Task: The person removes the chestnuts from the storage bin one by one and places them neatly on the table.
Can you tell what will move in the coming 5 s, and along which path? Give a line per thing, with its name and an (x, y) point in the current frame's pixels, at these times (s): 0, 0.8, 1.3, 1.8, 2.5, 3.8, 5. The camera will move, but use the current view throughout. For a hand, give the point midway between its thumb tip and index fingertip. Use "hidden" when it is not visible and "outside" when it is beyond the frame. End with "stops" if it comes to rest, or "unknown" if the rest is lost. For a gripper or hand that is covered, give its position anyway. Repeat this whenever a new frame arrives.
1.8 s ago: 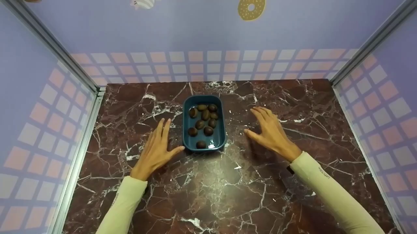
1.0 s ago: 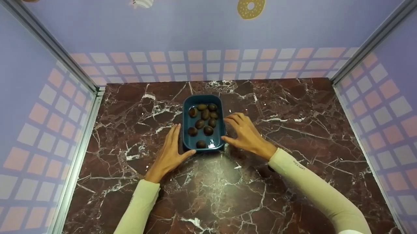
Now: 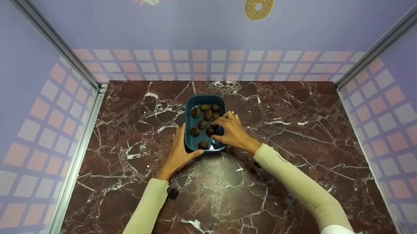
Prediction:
brown chestnut: (210, 131) (209, 133) (209, 134) (214, 130) (232, 129) (246, 129) (246, 130)
right hand: (210, 128) (207, 131) (206, 131) (212, 128) (231, 127) (244, 128) (231, 128)

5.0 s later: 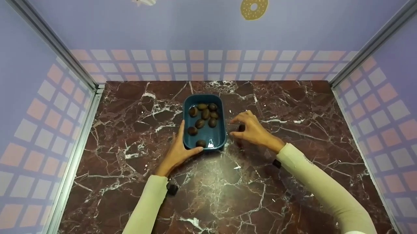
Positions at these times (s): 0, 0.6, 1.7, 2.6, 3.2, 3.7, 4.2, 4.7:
brown chestnut: (201, 144) (201, 144) (201, 144) (201, 142) (209, 136) (228, 129) (242, 126) (252, 123)
right hand: (228, 126) (217, 130) (202, 137) (200, 141) (208, 134) (226, 127) (241, 125) (251, 122)

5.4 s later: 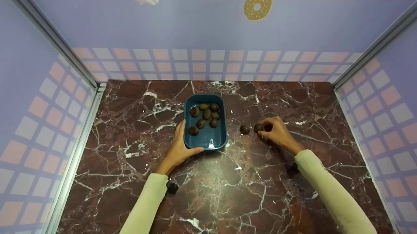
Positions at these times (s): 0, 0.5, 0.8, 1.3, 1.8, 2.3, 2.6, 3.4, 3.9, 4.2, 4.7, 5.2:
brown chestnut: (194, 131) (194, 131) (194, 131) (194, 131) (194, 131) (194, 131) (194, 131) (194, 130) (200, 127) (209, 126) (223, 125) (241, 121)
right hand: (257, 126) (255, 120) (247, 119) (231, 117) (219, 118) (207, 121) (200, 124) (191, 128) (197, 126) (206, 125) (220, 124) (239, 121)

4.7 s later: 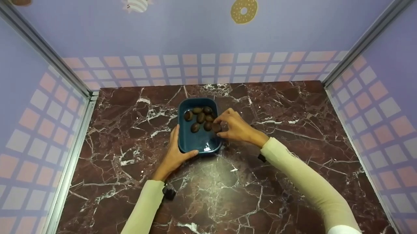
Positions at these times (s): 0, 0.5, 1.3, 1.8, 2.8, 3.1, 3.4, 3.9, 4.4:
brown chestnut: (216, 127) (234, 123) (257, 120) (265, 123) (266, 129) stops
right hand: (213, 127) (232, 123) (253, 120) (261, 122) (262, 128) (260, 124) (251, 119) (228, 118) (211, 119)

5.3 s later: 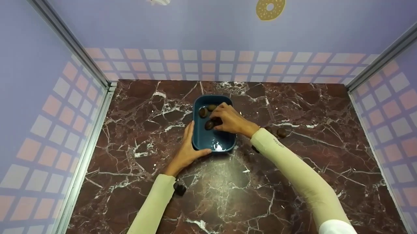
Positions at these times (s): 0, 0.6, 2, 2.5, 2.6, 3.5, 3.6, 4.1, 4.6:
brown chestnut: (209, 125) (209, 125) (235, 124) (247, 126) (249, 127) (275, 131) (279, 132) (290, 133) (293, 134)
right hand: (210, 122) (207, 123) (234, 121) (246, 124) (248, 125) (274, 129) (277, 129) (288, 130) (291, 131)

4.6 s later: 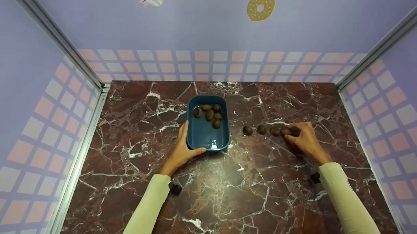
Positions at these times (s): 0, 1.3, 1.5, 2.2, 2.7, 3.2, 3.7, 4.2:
brown chestnut: (216, 124) (216, 124) (216, 124) (216, 124) (216, 124) (216, 124) (215, 124) (211, 130)
right hand: (284, 129) (267, 125) (258, 123) (234, 120) (221, 119) (215, 121) (213, 121) (208, 128)

